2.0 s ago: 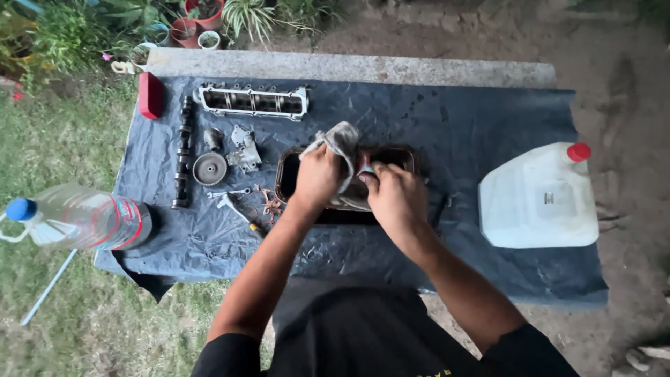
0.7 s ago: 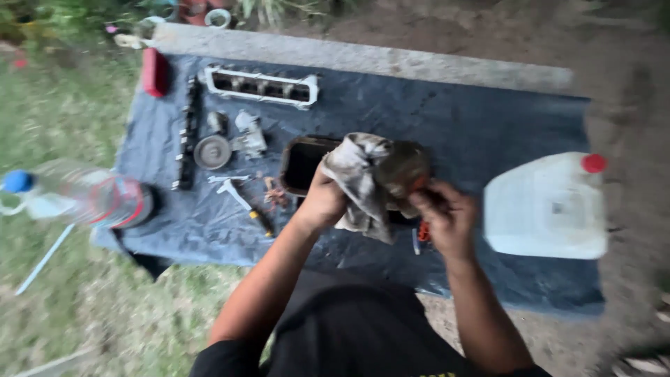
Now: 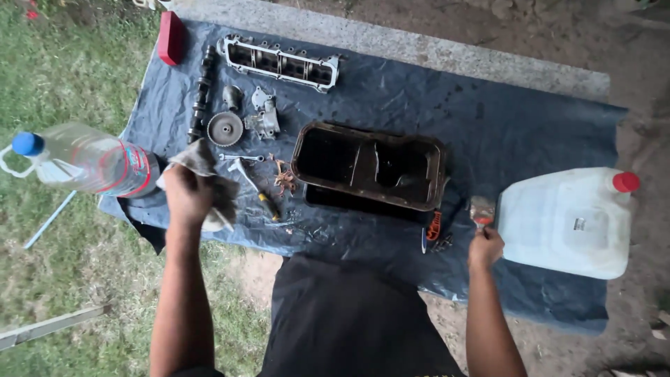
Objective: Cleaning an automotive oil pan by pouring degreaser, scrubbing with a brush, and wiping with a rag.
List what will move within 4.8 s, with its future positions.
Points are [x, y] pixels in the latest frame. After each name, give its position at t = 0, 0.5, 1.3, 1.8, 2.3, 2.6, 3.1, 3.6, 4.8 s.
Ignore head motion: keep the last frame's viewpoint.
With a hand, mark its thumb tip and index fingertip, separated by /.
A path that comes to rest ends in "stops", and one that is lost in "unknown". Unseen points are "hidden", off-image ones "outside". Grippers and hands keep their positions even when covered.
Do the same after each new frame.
dirty gray rag: [204, 183] [203, 190] [207, 189] [208, 204] [299, 189] [333, 198] [356, 222] [301, 214] [280, 186]
orange-handled paintbrush: [482, 219] [480, 230] stops
left hand: [203, 173]/[208, 174] [191, 188]/[187, 172] [239, 207]/[214, 184] [182, 215]/[185, 212] [286, 197]/[299, 205] [311, 228]/[309, 184] [217, 223]/[286, 160] [230, 249]/[274, 158] [261, 203]/[244, 174]
right hand: [480, 229]/[483, 228] [471, 227]/[480, 228] [357, 191]/[360, 180] [301, 197]/[302, 180] [274, 182]/[281, 182] [330, 171]/[333, 156] [330, 187]/[320, 179] [330, 201]/[321, 198] [273, 193]/[261, 180]

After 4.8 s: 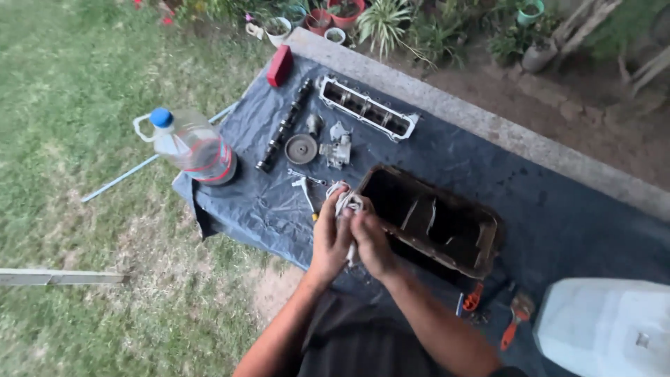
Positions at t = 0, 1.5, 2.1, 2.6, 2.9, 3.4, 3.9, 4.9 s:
dirty gray rag: [348, 206] [264, 199] stops
dark metal oil pan: [427, 221] [427, 221] [427, 221] [426, 214] [428, 212] [434, 209] [441, 208] [428, 212]
left hand: [348, 213]/[341, 184] [298, 196]/[295, 191] [336, 183]/[335, 186] [362, 174]/[363, 179] [363, 172]/[366, 179] [362, 168]/[366, 174] [371, 162]/[375, 165] [361, 164]/[364, 166]
right hand: [360, 208]/[346, 194] [496, 291]/[495, 288] [499, 265]/[503, 263] [502, 240]/[493, 250] [501, 234]/[495, 243] [511, 236]/[506, 240] [519, 246]/[515, 248] [504, 251]/[502, 250]

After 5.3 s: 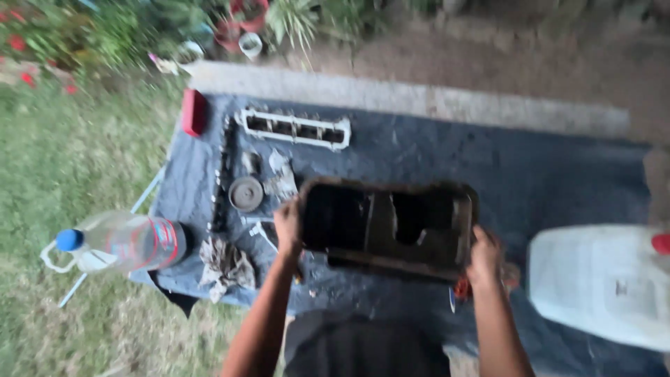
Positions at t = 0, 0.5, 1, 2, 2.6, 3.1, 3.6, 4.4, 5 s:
dark metal oil pan: [386, 228] [383, 235] [397, 242] [378, 236] [371, 237] [387, 237] [382, 234] [381, 239] [380, 245]
left hand: [296, 197]/[304, 202] [287, 205]/[287, 226] [305, 208]/[312, 220] [291, 210]/[296, 225] [288, 204]/[299, 212] [301, 211]/[306, 225] [296, 207]/[301, 220] [298, 210]/[304, 217] [295, 219]/[301, 226]
right hand: [475, 219]/[475, 222] [474, 233]/[471, 227] [487, 242]/[487, 243] [474, 246]/[474, 245] [464, 252]/[459, 253] [483, 247]/[481, 249] [477, 246]/[473, 246] [472, 244]/[469, 244] [469, 243]/[468, 241]

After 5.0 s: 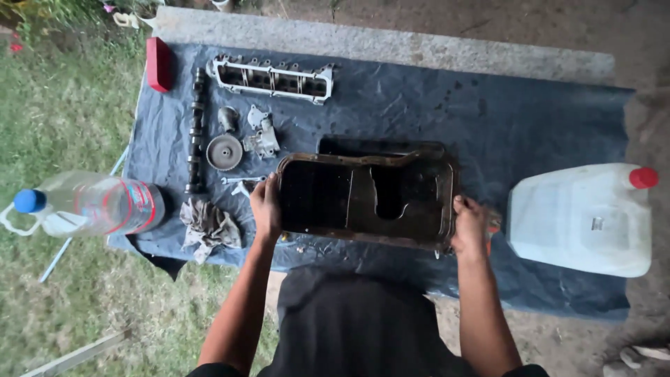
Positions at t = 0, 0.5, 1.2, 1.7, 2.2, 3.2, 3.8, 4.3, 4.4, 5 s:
dark metal oil pan: [364, 199] [365, 202] [371, 199] [378, 197] [366, 200] [371, 201] [362, 200] [355, 205] stops
left hand: [275, 177]/[282, 185] [280, 180]/[285, 190] [281, 175]/[286, 183] [288, 172]/[293, 177] [279, 177]/[286, 185] [281, 176]/[285, 180] [276, 175]/[280, 182] [265, 182]/[272, 188] [267, 177]/[273, 183] [270, 179]/[277, 191]
right hand: [452, 194]/[451, 193] [454, 202]/[454, 200] [462, 197]/[459, 197] [468, 200]/[465, 200] [455, 201]/[451, 203] [464, 201]/[460, 203] [453, 201]/[450, 200] [441, 205]/[439, 204] [444, 201]/[441, 202] [447, 207]/[444, 208]

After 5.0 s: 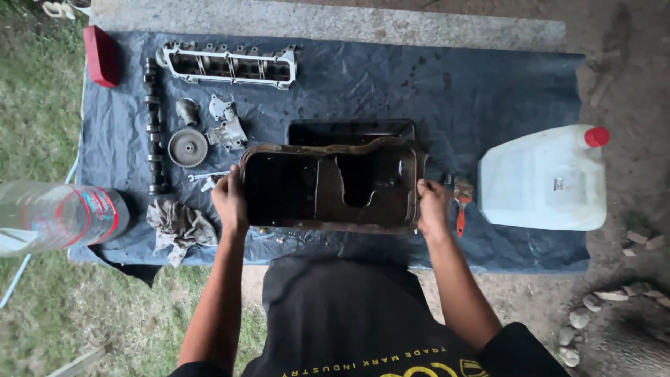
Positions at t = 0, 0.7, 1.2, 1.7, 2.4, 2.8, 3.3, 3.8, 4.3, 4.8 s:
dark metal oil pan: [330, 188] [339, 188] [342, 183] [339, 196] [341, 200] [342, 201] [343, 193] stops
left hand: [237, 170]/[246, 181] [251, 165]/[260, 175] [253, 165]/[261, 172] [253, 181]/[262, 192] [254, 182]/[262, 190] [258, 182]/[264, 192] [259, 175]/[258, 173] [257, 185]/[259, 178] [260, 179]/[261, 173] [264, 177]/[264, 172]

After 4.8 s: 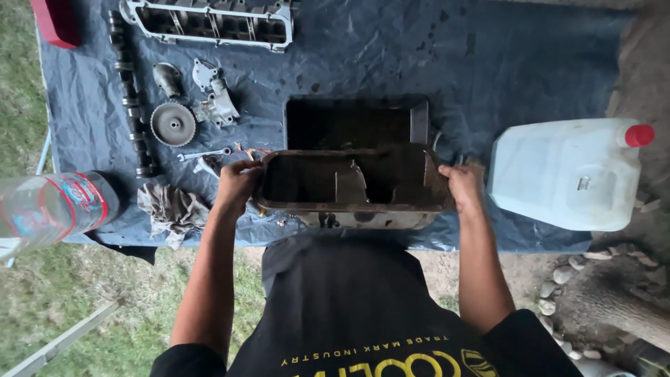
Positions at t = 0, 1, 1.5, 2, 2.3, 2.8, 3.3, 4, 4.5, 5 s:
dark metal oil pan: [353, 185] [341, 190] [343, 190] [344, 190] [349, 191] [366, 189] [364, 180] stops
left hand: [263, 168]/[263, 161] [246, 169]/[243, 162] [246, 178]/[243, 172] [249, 182]/[247, 180] [259, 181]/[260, 183] [283, 212]/[281, 213] [271, 190]/[265, 193] [275, 183]/[264, 186] [273, 186]/[268, 191] [278, 186]/[271, 191]
right hand: [435, 168]/[439, 173] [418, 165]/[421, 169] [415, 161]/[420, 165] [411, 157]/[419, 157] [414, 155]/[422, 154] [417, 141]/[426, 138] [417, 142]/[429, 138] [419, 138]/[429, 138] stops

